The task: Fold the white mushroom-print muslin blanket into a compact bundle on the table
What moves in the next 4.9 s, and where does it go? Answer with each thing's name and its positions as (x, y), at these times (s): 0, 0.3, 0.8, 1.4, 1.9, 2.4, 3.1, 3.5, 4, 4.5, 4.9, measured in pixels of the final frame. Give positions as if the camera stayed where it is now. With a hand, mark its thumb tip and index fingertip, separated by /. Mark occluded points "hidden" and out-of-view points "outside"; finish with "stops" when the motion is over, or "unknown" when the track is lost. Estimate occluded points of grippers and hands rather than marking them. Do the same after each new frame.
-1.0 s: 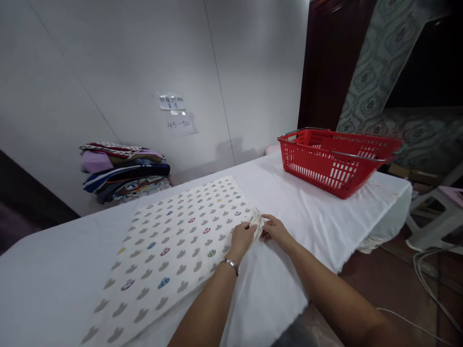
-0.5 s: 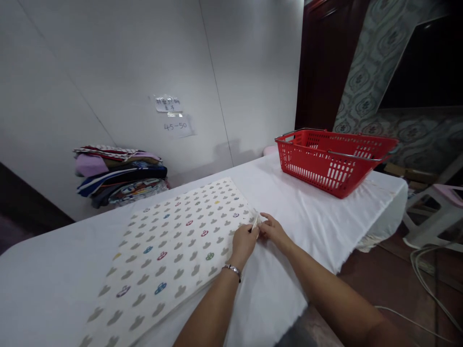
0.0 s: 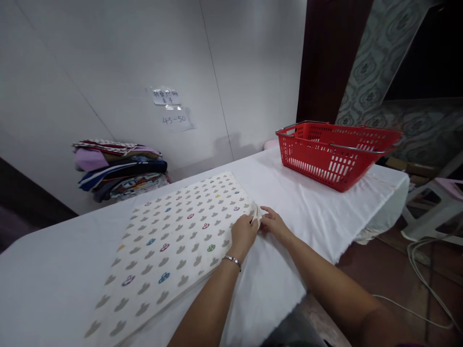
left hand: (255, 219)/(256, 226) (255, 220)/(257, 226) (256, 224)/(260, 225) (254, 232)/(260, 227) (249, 245)/(253, 240) (240, 249)/(251, 236) (238, 249)/(245, 240) (237, 248)/(243, 243) (238, 249)/(244, 242) (239, 249)/(248, 241) (239, 247)/(247, 238)
right hand: (260, 220)/(260, 208) (260, 218)/(260, 207) (260, 219)/(261, 208) (262, 217)/(263, 208) (265, 219)/(262, 209) (272, 218)/(266, 208) (266, 235)/(256, 230) (264, 238)/(256, 237) (260, 238)/(254, 237) stops

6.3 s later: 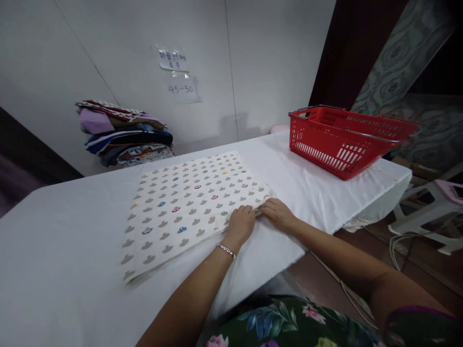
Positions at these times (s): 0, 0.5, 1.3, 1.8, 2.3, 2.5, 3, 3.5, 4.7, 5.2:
left hand: (254, 215)/(255, 217) (254, 216)/(254, 216) (254, 213)/(254, 216) (253, 212)/(253, 216) (250, 210)/(252, 211) (250, 213)/(254, 214) (252, 218)/(256, 215) (209, 235)/(221, 224) (227, 228)/(230, 225) (220, 229)/(227, 227)

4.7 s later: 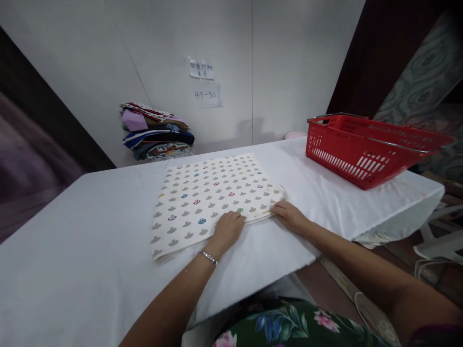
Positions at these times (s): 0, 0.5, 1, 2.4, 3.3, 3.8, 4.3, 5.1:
right hand: (275, 213)/(269, 213) (275, 214)/(270, 213) (276, 214)/(269, 213) (275, 215)/(270, 214) (276, 213)/(270, 212) (277, 214)/(270, 214) (282, 210)/(274, 207) (284, 198)/(287, 204)

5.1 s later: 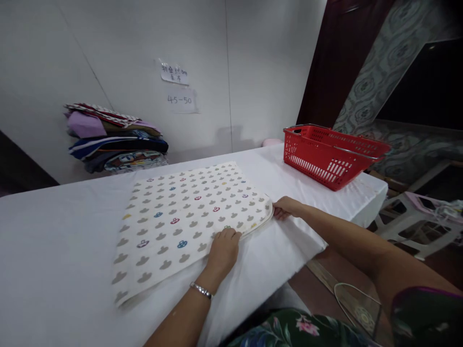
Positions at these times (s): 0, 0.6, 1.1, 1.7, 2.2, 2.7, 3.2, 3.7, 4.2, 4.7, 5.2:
white mushroom-print muslin blanket: (191, 214) (190, 214) (190, 214) (191, 215) (203, 212) (203, 216) (205, 218) (204, 218) (205, 220) (201, 220) (201, 219)
left hand: (233, 242)/(241, 237) (234, 242)/(241, 238) (233, 242)/(241, 238) (234, 241)/(242, 238) (238, 245)/(243, 243) (240, 243)/(239, 238) (165, 289)/(164, 276) (123, 310)/(122, 305) (106, 343)/(122, 332) (129, 328)/(146, 305) (181, 287)/(184, 284)
right hand: (269, 206)/(273, 212) (275, 210)/(277, 211) (277, 200)/(275, 204) (276, 205)/(275, 201) (276, 211)/(274, 205) (244, 245)/(240, 241) (243, 246)/(238, 241) (242, 245)/(235, 240) (240, 246)/(231, 247) (235, 249)/(227, 246) (225, 256)/(220, 255)

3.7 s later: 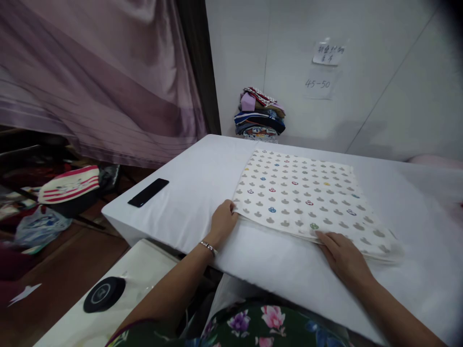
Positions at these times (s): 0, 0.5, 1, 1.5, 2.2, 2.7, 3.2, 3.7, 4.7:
left hand: (234, 212)/(235, 209) (225, 220)/(231, 221) (235, 222)/(244, 220) (264, 228)/(264, 228) (264, 220)/(264, 224) (263, 214)/(261, 220) (268, 226)/(267, 228) stops
right hand: (322, 244)/(316, 235) (320, 243)/(308, 236) (313, 241)/(305, 232) (303, 238)/(296, 233) (304, 227)/(300, 229) (305, 224)/(301, 228) (304, 237)/(299, 236) stops

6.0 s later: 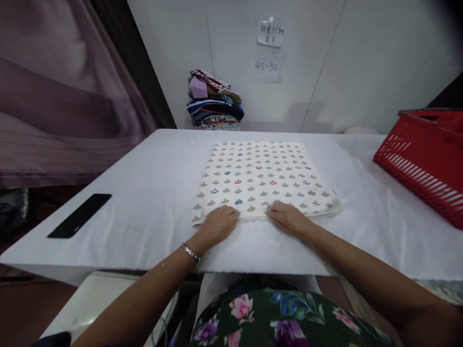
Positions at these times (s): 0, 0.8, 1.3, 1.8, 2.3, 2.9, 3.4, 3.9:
left hand: (236, 220)/(240, 217) (236, 212)/(237, 212) (234, 214)/(238, 211) (234, 219)/(239, 215) (234, 220)/(239, 216) (234, 218)/(240, 215) (229, 214)/(235, 217) (230, 220)/(237, 220)
right hand: (272, 217)/(265, 217) (272, 213)/(266, 211) (271, 216)/(266, 216) (271, 217)/(266, 219) (273, 215)/(268, 217) (281, 214)/(267, 212) (276, 217)/(266, 218) (275, 222)/(267, 224)

